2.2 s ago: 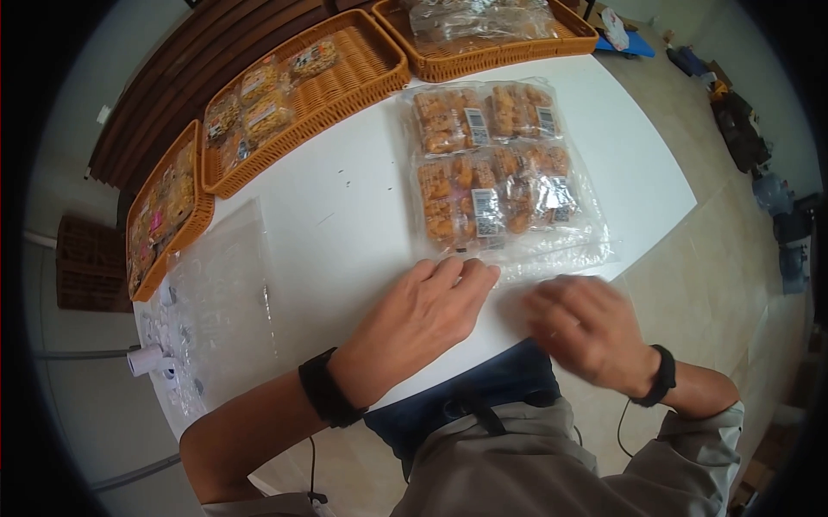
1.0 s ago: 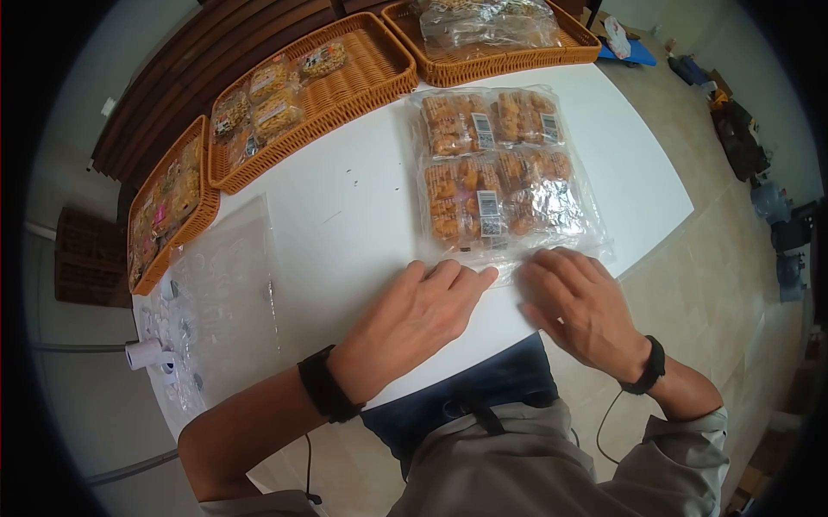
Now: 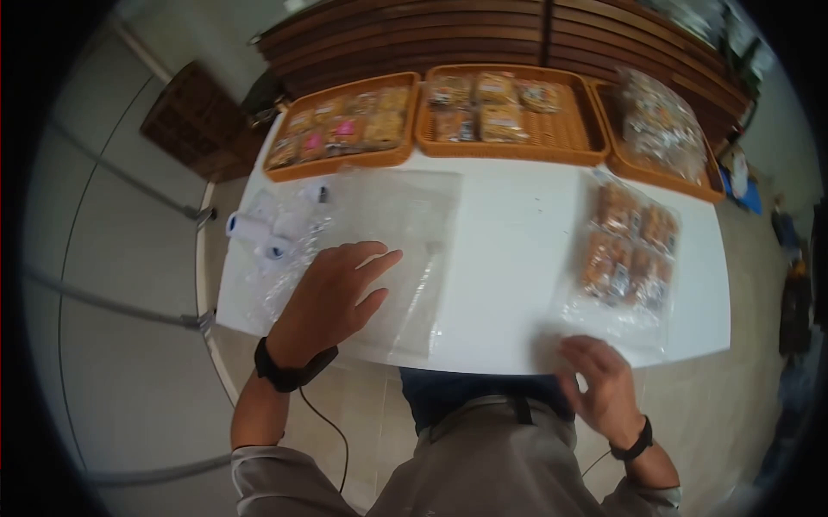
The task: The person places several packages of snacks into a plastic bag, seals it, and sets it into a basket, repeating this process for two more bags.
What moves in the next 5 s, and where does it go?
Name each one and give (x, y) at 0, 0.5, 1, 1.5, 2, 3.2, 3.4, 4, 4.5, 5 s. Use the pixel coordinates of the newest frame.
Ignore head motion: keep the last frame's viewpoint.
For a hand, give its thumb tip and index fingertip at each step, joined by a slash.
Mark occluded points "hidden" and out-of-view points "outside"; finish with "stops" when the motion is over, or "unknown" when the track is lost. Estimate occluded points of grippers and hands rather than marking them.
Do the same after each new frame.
clear bag filled with brown snack packs: (627, 256) (627, 256) (627, 256) (627, 256) (638, 258) (654, 250) stops
left hand: (379, 297)/(396, 257) (389, 363)/(373, 313) (434, 347)/(434, 306) (554, 330)/(569, 289) (606, 323)/(602, 291) (429, 224)/(420, 193) (412, 238)/(406, 208) (416, 202)/(411, 179) (519, 121)/(492, 93) (520, 126)/(491, 96)
right hand: (564, 374)/(566, 352) (425, 326)/(415, 305) (600, 315)/(595, 295) (685, 319)/(686, 307) (694, 305)/(687, 297) (542, 236)/(527, 223) (506, 155)/(489, 157) (501, 161)/(488, 160) (509, 157)/(496, 154) (509, 154)/(496, 153)

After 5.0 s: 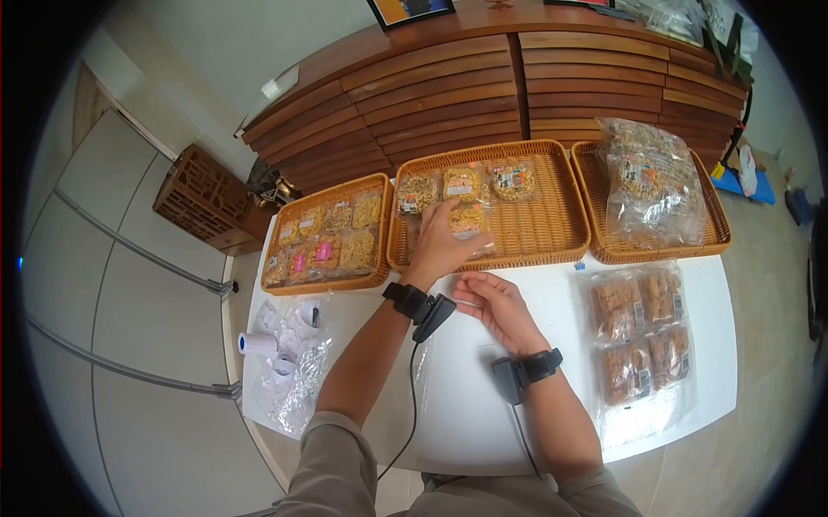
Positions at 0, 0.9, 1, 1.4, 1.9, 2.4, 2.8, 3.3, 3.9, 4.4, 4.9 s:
pair of yellow snack packs: (468, 224) (484, 223) (484, 224) (494, 229) (524, 228) (532, 233) stops
yellow snack pack with white label: (463, 182) (463, 182) (463, 182) (463, 182) (463, 182) (463, 182) (463, 182) (463, 182) (469, 184) (499, 173) (535, 209)
left hand: (487, 238)/(455, 203) (468, 212)/(455, 201) (477, 219)/(463, 206) (484, 234)/(473, 225) (508, 236)/(494, 223) (520, 245)/(507, 223) (450, 208)/(447, 199) (437, 209)/(422, 169) (475, 210)/(457, 163) (514, 201)/(485, 154) (545, 240)/(531, 187)

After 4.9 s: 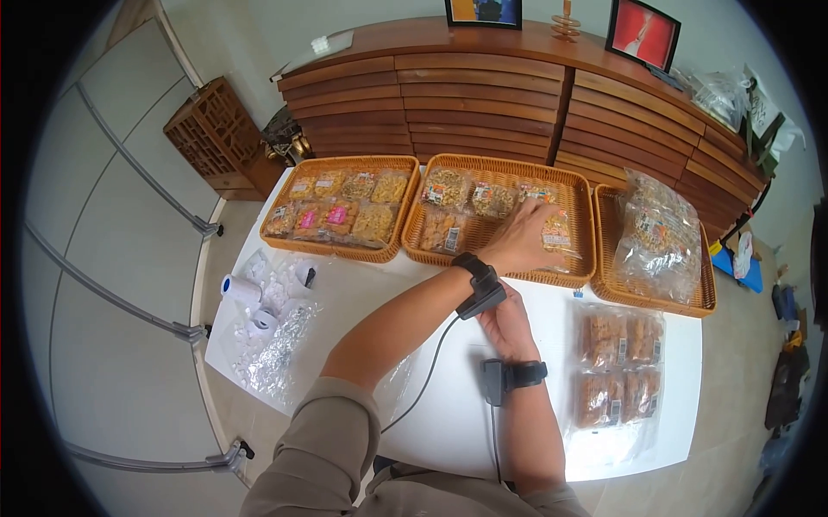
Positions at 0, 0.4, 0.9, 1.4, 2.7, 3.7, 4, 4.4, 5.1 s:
brown snack pack with barcode: (442, 231) (442, 231) (448, 233) (443, 229) (312, 218) stops
pair of mixed nut snack packs: (446, 189) (446, 189) (446, 189) (446, 189) (446, 189) (454, 194) (452, 183) (455, 205) (481, 286)
left hand: (558, 261)/(558, 211) (552, 266)/(552, 206) (466, 240)/(447, 219) (461, 241)/(444, 209) (396, 201)/(391, 176) (437, 220)/(453, 181) (446, 206)/(456, 158) (460, 237)/(462, 173) (469, 308)/(509, 242)

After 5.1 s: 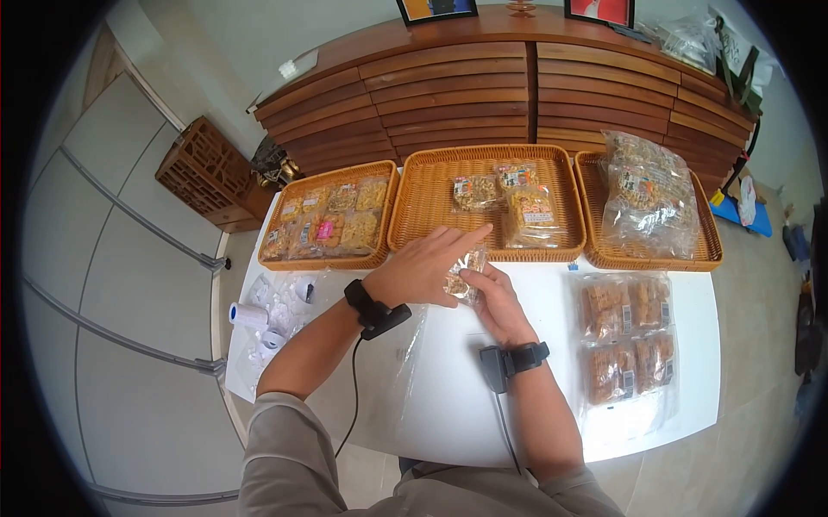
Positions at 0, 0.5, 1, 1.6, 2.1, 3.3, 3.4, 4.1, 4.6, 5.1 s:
pair of mixed nut snack packs: (464, 274) (476, 275) (491, 282) (502, 282) (497, 274) (496, 268) (496, 270) (498, 269) (493, 275) (448, 307)
clear plastic bag with white print: (356, 362) (356, 362) (356, 362) (356, 362) (349, 361) (300, 369) (276, 348) (417, 220) stops
left hand: (457, 298)/(485, 226) (469, 251)/(465, 216) (388, 324)/(387, 288) (376, 399)/(363, 380) (376, 426)/(360, 398) (225, 380)/(241, 379) (192, 371)/(210, 365) (369, 276)/(369, 267) (402, 285)/(387, 254) (388, 277)/(402, 281)
right hand: (466, 272)/(455, 261) (483, 261)/(464, 250) (517, 260)/(481, 252) (521, 259)/(475, 258) (516, 255)/(475, 251) (516, 254)/(479, 248) (517, 254)/(482, 248) (523, 251)/(491, 246) (518, 253)/(486, 251) (450, 285)/(438, 269)

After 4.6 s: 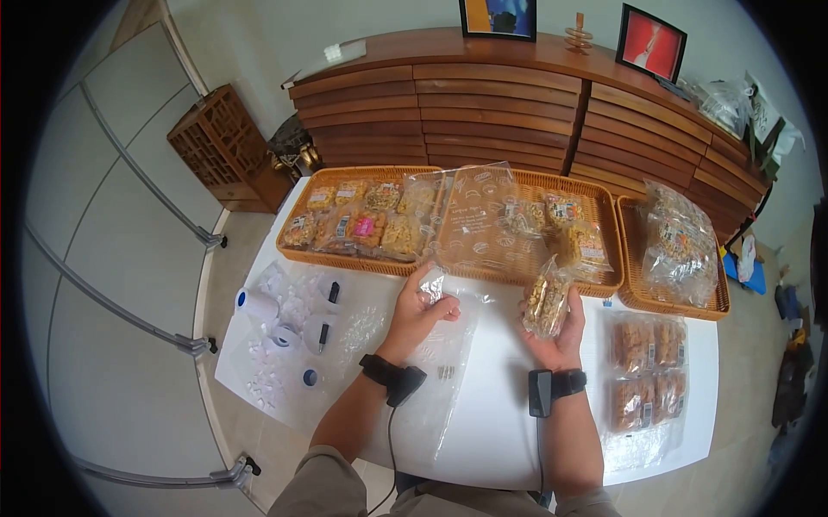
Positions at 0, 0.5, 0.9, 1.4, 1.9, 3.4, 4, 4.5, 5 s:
pair of mixed nut snack packs: (546, 302) (500, 329) (522, 326) (500, 334) (515, 325) (485, 360) (507, 314) (488, 318) (490, 316)
clear plastic bag with white print: (472, 226) (474, 232) (471, 237) (476, 238) (476, 233) (490, 255) (475, 247) (474, 239) (483, 241)
left hand: (451, 300)/(434, 265) (437, 289)/(449, 296) (443, 295)/(451, 309) (446, 298)/(449, 322) (452, 305)/(457, 324) (425, 293)/(430, 285) (461, 327)/(460, 321) (443, 294)/(433, 266) (457, 315)/(446, 266)
right hand: (574, 284)/(544, 279) (515, 308)/(490, 289) (539, 302)/(507, 275) (512, 312)/(484, 299) (537, 300)/(498, 286) (481, 354)/(463, 318) (514, 296)/(506, 276) (493, 305)/(494, 281) (497, 302)/(496, 283)

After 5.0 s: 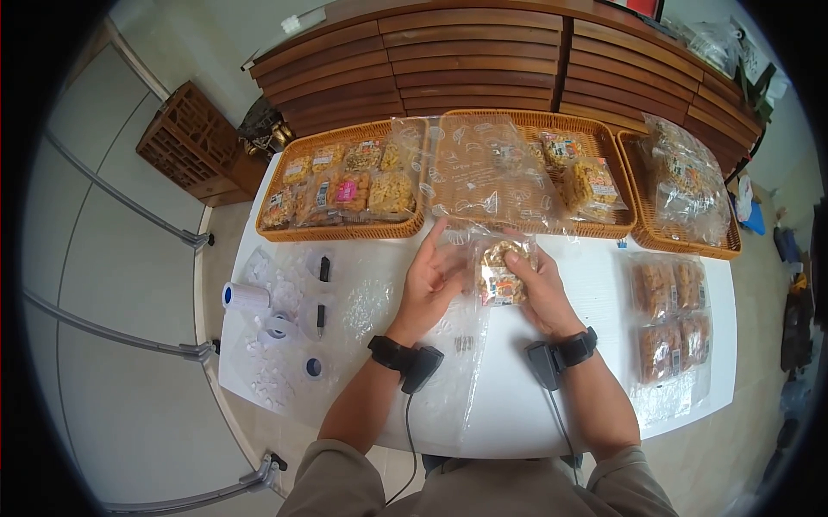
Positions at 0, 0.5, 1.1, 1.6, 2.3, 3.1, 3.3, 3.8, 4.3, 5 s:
pair of mixed nut snack packs: (502, 270) (520, 263) (492, 288) (499, 273) (489, 255) (479, 273) (479, 264) (479, 261) (477, 252) (471, 256)
clear plastic bag with white print: (481, 187) (498, 207) (495, 198) (494, 200) (493, 201) (473, 221) (478, 219) (482, 236) (490, 256) (487, 261)
left hand: (465, 274)/(444, 220) (475, 301)/(471, 243) (441, 273)/(447, 221) (471, 281)/(452, 226) (463, 282)/(447, 227) (435, 264)/(446, 225) (460, 288)/(462, 236) (432, 266)/(440, 223) (461, 290)/(476, 245) (419, 245)/(454, 229)
right hand: (508, 253)/(502, 233) (532, 250)/(528, 217) (491, 277)/(488, 241) (503, 258)/(504, 233) (496, 269)/(496, 237) (488, 276)/(487, 247) (489, 272)/(487, 244) (495, 271)/(484, 242) (499, 263)/(481, 249) (492, 269)/(475, 253)

